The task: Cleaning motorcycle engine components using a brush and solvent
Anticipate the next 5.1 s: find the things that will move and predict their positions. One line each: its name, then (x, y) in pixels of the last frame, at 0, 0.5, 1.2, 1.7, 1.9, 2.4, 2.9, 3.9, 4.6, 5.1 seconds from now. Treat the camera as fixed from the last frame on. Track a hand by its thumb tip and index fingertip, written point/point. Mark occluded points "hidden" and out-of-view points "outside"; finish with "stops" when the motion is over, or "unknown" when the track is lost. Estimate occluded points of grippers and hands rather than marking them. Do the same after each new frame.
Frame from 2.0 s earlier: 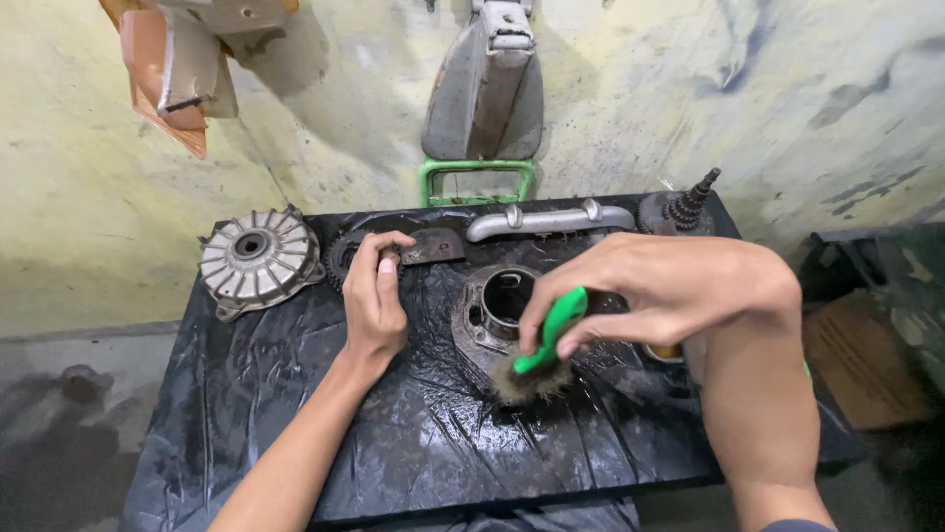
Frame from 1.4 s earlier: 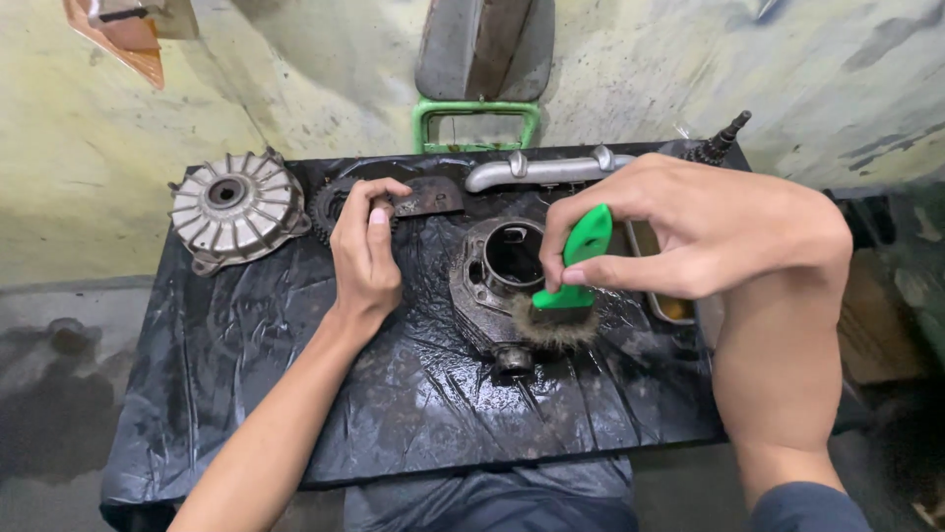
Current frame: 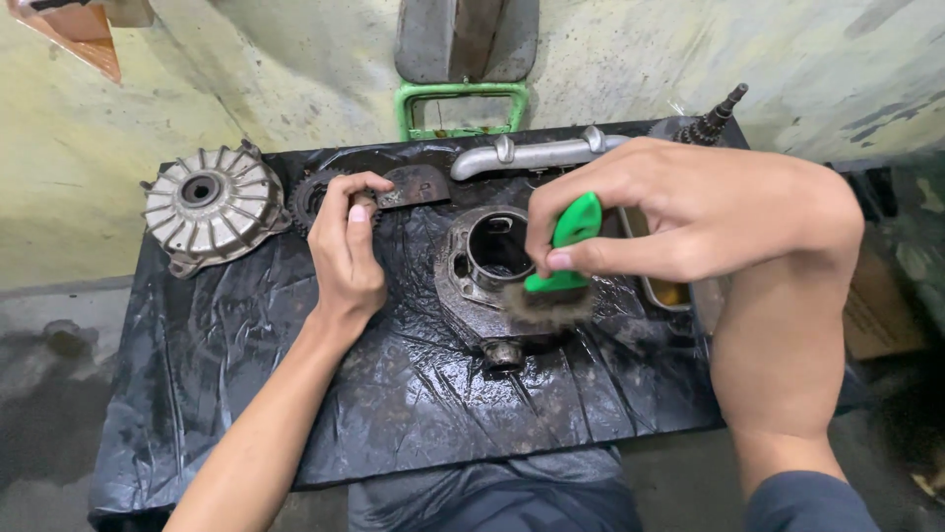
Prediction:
green-handled paintbrush: (561, 266) (584, 252) (570, 261) (585, 248) (549, 270) (481, 265) (443, 236) (474, 259) (546, 268) (581, 242)
right hand: (552, 262)/(545, 273) (559, 248)/(558, 252) (558, 254)/(547, 266) (567, 248)/(562, 254) (547, 272)/(531, 274) (458, 279)/(461, 253) (407, 231)/(430, 212) (431, 231)/(444, 216) (521, 279)/(528, 268) (552, 248)/(562, 251)

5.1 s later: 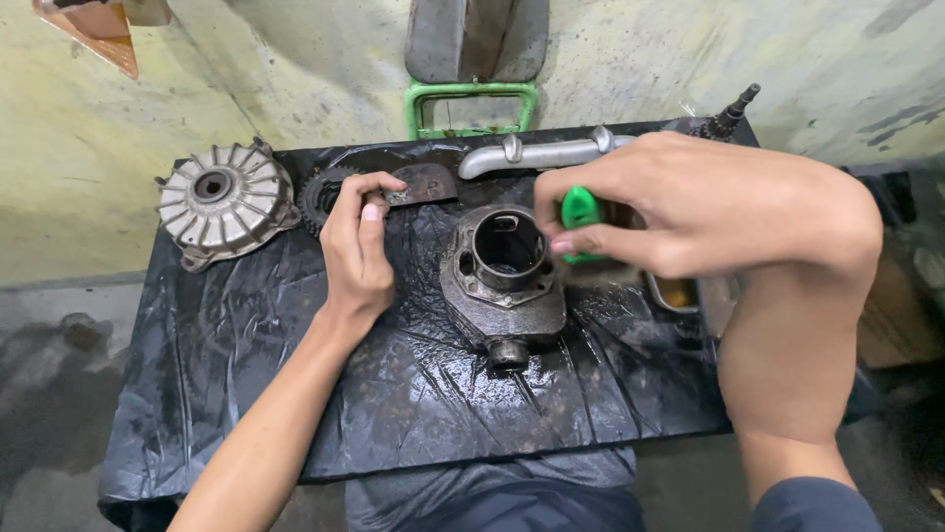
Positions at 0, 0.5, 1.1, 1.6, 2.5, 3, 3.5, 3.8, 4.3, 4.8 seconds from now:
green-handled paintbrush: (585, 241) (585, 240) (595, 199) (586, 172) (574, 154) (594, 175) (592, 174) (522, 158) (578, 166) (521, 161)
right hand: (556, 246)/(565, 250) (567, 240)/(563, 243) (583, 187)/(577, 193) (586, 165)/(574, 175) (558, 140)/(560, 149) (574, 166)/(580, 179) (576, 165)/(582, 176) (520, 152)/(518, 161) (552, 149)/(568, 166) (508, 153)/(511, 158)

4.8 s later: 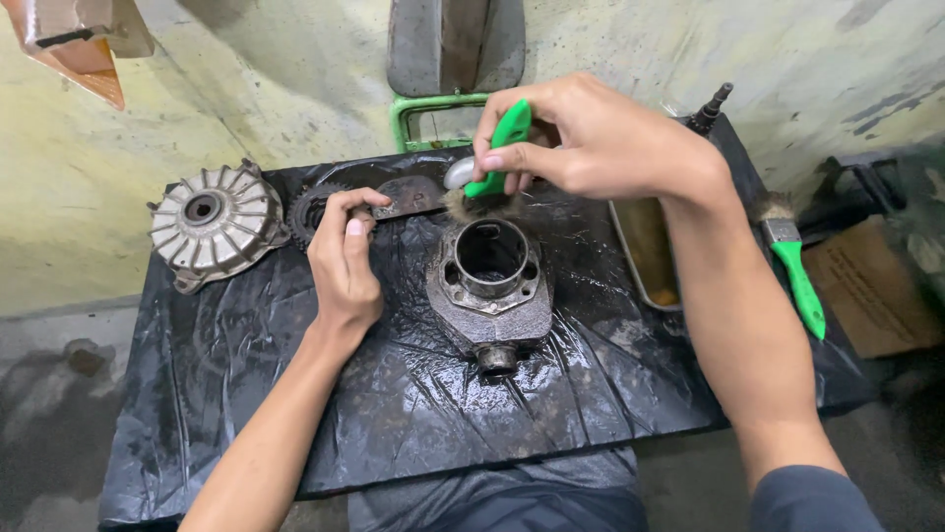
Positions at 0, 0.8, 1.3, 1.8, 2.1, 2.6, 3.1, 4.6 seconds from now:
green-handled paintbrush: (492, 171) (420, 254) (416, 258) (424, 229) (420, 246) (425, 214) (423, 241) (473, 262)
right hand: (478, 165)/(482, 169) (414, 245)/(411, 233) (412, 254)/(405, 225) (420, 240)/(413, 211) (419, 236)/(415, 207) (415, 219)/(418, 210) (420, 223)/(424, 200) (473, 242)/(457, 234)

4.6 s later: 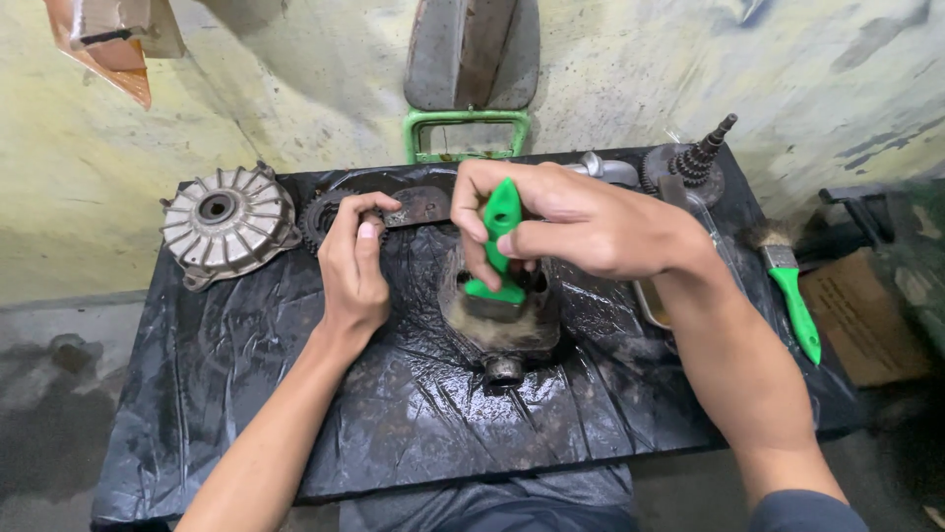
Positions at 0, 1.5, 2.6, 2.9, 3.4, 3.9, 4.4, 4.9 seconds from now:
green-handled paintbrush: (498, 270) (501, 277) (468, 281) (451, 293) (448, 255) (474, 283) (530, 283) (519, 288)
right hand: (498, 251)/(484, 242) (494, 255)/(483, 265) (464, 276)/(457, 279) (431, 293)/(439, 281) (430, 277)/(436, 264) (460, 277)/(466, 281) (511, 276)/(521, 291) (505, 268)/(506, 287)

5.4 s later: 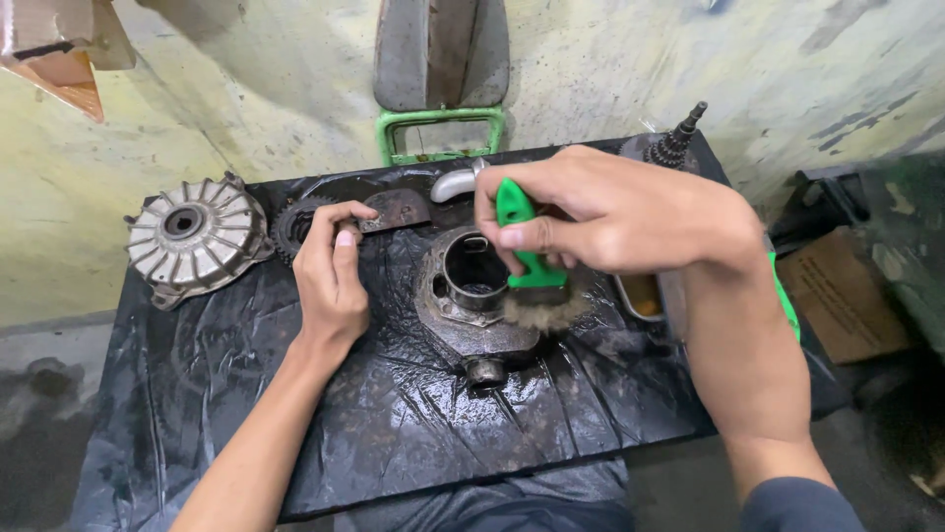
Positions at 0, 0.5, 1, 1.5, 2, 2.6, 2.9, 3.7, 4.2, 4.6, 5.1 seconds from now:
green-handled paintbrush: (530, 260) (546, 261) (553, 199) (557, 213) (564, 239) (456, 284) (423, 291) (426, 287) (426, 292) (500, 311) (521, 301)
right hand: (492, 241)/(509, 254) (524, 238)/(527, 253) (532, 168)/(535, 178) (537, 191)/(545, 199) (544, 216)/(547, 227) (450, 298)/(446, 277) (404, 317)/(410, 305) (413, 293)/(424, 294) (431, 297)/(426, 305) (496, 319)/(504, 328) (514, 307)/(514, 316)

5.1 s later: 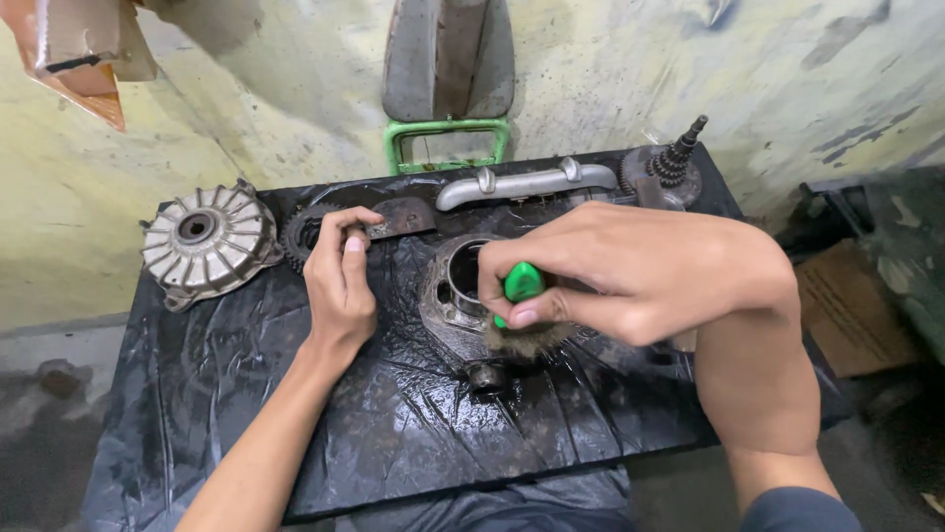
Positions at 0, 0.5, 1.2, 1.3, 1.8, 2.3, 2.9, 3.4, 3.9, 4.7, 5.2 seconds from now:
green-handled paintbrush: (521, 304) (544, 284) (543, 297) (537, 293) (549, 280) (564, 247) (573, 245) (576, 233) (564, 214) (489, 190) (442, 249)
right hand: (515, 310)/(515, 319) (531, 293)/(538, 300) (543, 297)/(549, 318) (538, 289)/(539, 309) (545, 275)/(544, 289) (552, 236)/(551, 245) (560, 233)/(559, 248) (564, 218)/(563, 230) (556, 195)/(554, 207) (493, 173)/(482, 177) (456, 244)/(441, 248)

